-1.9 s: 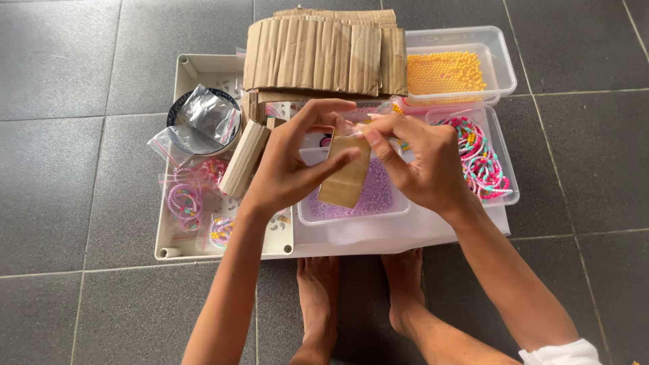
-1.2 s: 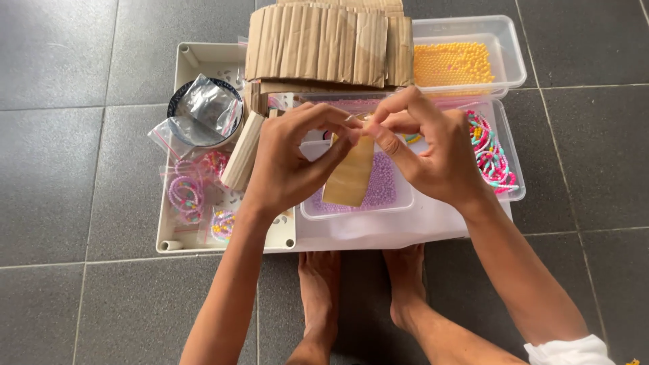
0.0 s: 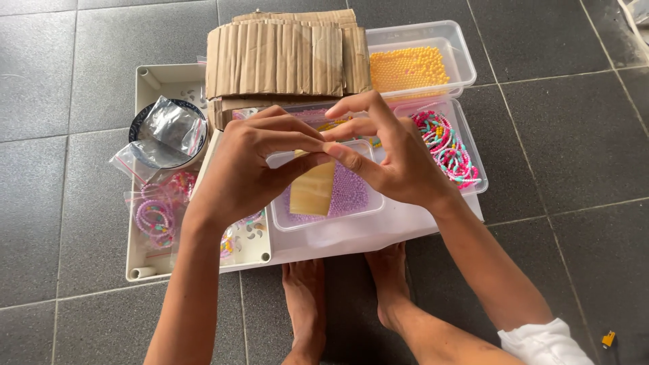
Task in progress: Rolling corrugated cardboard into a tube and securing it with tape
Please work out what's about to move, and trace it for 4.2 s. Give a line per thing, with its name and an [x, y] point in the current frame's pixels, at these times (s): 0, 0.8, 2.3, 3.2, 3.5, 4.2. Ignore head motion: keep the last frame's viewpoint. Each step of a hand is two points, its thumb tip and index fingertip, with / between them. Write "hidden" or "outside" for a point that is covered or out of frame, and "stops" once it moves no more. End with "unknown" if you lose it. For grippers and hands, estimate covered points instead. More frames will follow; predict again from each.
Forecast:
roll of clear packing tape: [312, 185] [315, 183] [311, 174] [307, 169] [311, 169] [321, 173]
left hand: [331, 156]/[332, 157] [324, 155]/[332, 149] [306, 124]/[315, 124] [302, 127]/[316, 126] [302, 118]/[315, 112] [308, 111]/[316, 114]
right hand: [328, 152]/[336, 118] [312, 214]/[332, 134] [304, 217]/[329, 133] [302, 206]/[327, 124] [306, 201]/[330, 127] [362, 189]/[329, 142]

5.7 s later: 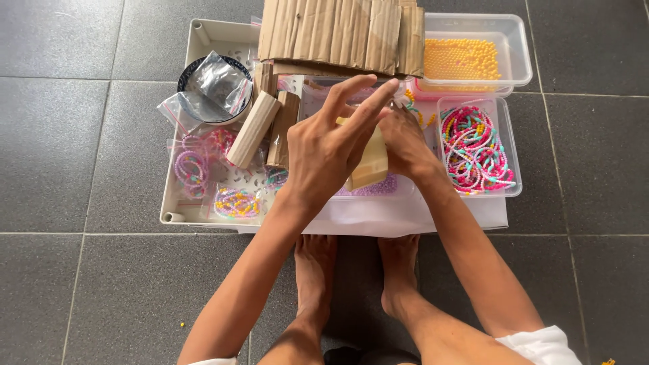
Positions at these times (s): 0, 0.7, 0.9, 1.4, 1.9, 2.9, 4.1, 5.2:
roll of clear packing tape: [367, 157] [361, 160] [358, 160] [353, 163] [351, 164] [364, 169] [331, 147] [337, 146]
black and pink scissors: hidden hidden hidden [350, 104] [364, 114] [364, 107] [384, 140] [406, 132]
left hand: [383, 113]/[395, 84] [377, 115]/[387, 88] [374, 116]/[385, 90] [370, 119]/[380, 94] [364, 119]/[374, 93] [375, 125]/[389, 104] [361, 92]/[371, 79] [366, 99]/[371, 96]
right hand: [359, 137]/[347, 119] [354, 133]/[349, 115] [370, 123]/[350, 107] [368, 123]/[367, 129] [358, 121]/[362, 130] [358, 125]/[362, 114] [401, 145]/[386, 118] [427, 167]/[415, 116]

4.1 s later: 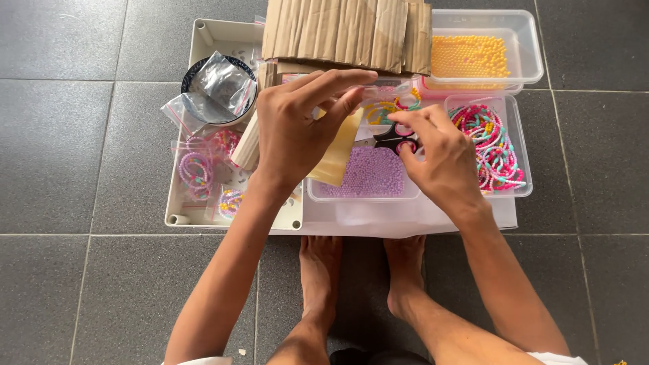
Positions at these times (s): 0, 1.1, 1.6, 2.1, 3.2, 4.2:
black and pink scissors: [389, 140] [412, 131] [393, 133] [390, 136] [388, 131] [391, 130]
left hand: [366, 92]/[377, 78] [372, 98]/[377, 95] [374, 99]/[378, 97] [368, 94]/[370, 96] [368, 84]/[372, 83] [365, 79]/[368, 76]
right hand: [407, 145]/[391, 117] [434, 168]/[422, 115] [414, 167]/[402, 120] [414, 165]/[386, 127] [408, 161]/[381, 117] [411, 149]/[379, 117]

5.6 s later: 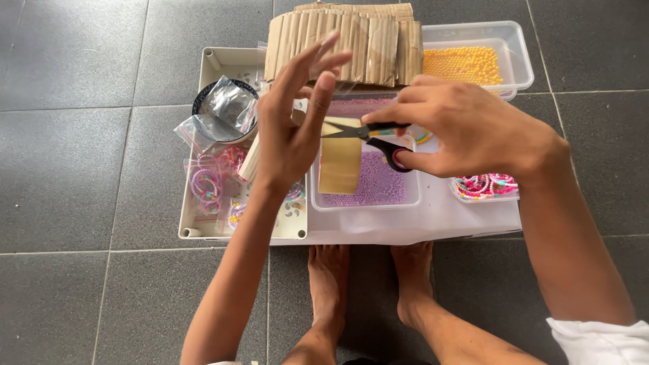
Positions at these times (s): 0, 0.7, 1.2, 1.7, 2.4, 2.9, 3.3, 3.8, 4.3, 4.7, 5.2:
roll of clear packing tape: [340, 157] [345, 158] [338, 159] [339, 161] [361, 120] [342, 121] [343, 125] [342, 118] [343, 122] [361, 121] [357, 125]
black and pink scissors: [371, 136] [382, 142] [375, 135] [381, 157] stops
strip of clear tape: [330, 86] [355, 95] [348, 97] [340, 93] [292, 116] [295, 126] [295, 127] [290, 124] [300, 126] hidden hidden
left hand: [329, 78]/[334, 36] [373, 122]/[337, 65] [366, 123]/[333, 68] [313, 115]/[317, 65] [291, 129]/[270, 98] [301, 141]/[275, 113] [305, 145]/[276, 119] [299, 139]/[273, 112] [311, 144]/[285, 117] [307, 142]/[275, 118] [317, 149]/[277, 122]
right hand: [393, 161]/[365, 127] [390, 149]/[390, 142] [376, 147]/[385, 138] [355, 180]/[364, 163] [381, 108]/[363, 98] [354, 112]/[337, 101] [352, 146]/[340, 109] [343, 137]/[341, 95] [345, 134]/[343, 99] [361, 145]/[381, 116] [368, 164]/[396, 130]

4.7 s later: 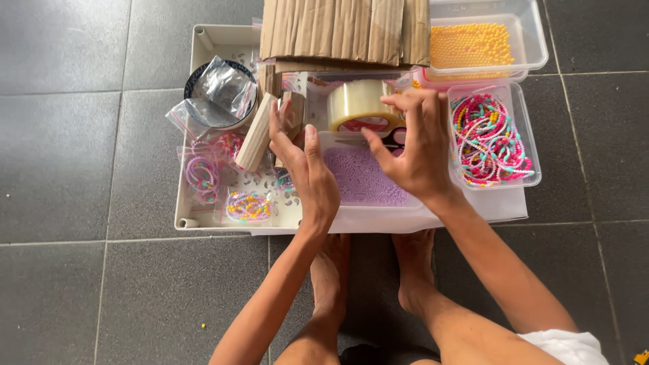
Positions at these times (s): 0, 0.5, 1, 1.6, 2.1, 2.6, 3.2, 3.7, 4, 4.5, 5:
roll of clear packing tape: [363, 106] [359, 111] [359, 111] [359, 111] [359, 111] [359, 111] [359, 111] [359, 111] [359, 111] [355, 113] [354, 119]
left hand: [306, 130]/[271, 104] [316, 138]/[273, 108] [338, 141]/[289, 106] [338, 142]/[301, 106] [340, 140]/[300, 108] [351, 149]/[298, 102] [309, 124]/[294, 91] [314, 120]/[281, 91] [321, 117]/[284, 97] [307, 124]/[294, 102] [308, 123]/[303, 94]
right hand: [363, 132]/[385, 101] [370, 152]/[400, 115] [369, 146]/[393, 111] [368, 150]/[400, 108] [369, 150]/[406, 105] [369, 154]/[408, 107] [371, 155]/[411, 104] [371, 160]/[392, 110] [411, 152]/[410, 126] [363, 140]/[363, 80] [364, 138]/[360, 93]

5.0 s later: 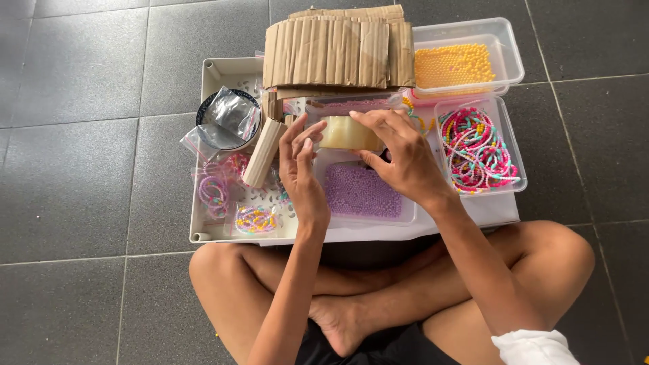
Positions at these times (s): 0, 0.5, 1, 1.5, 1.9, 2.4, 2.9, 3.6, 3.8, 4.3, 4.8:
roll of clear packing tape: [349, 135] [349, 136] [355, 121] [348, 118] stops
rolled cardboard tube: [263, 153] [263, 153] [263, 153] [263, 153] [271, 133] [281, 132] [298, 145] [287, 142] [276, 160] stops
left hand: [306, 141]/[301, 116] [302, 93]/[298, 77] [334, 157]/[302, 124] [314, 151]/[279, 124] [291, 146]/[252, 112] [312, 145]/[280, 117] [278, 150]/[226, 129] [312, 165]/[253, 117] [290, 157]/[230, 123] [359, 161]/[318, 129] [361, 164]/[318, 136]
right hand: [357, 153]/[352, 113] [358, 156]/[358, 118] [367, 157]/[381, 115] [347, 204]/[352, 172] [347, 202]/[351, 173] [349, 196]/[352, 174] [350, 193]/[353, 173] [350, 193]/[352, 173] [351, 192]/[352, 173] [371, 171]/[362, 173] [372, 164]/[358, 164]

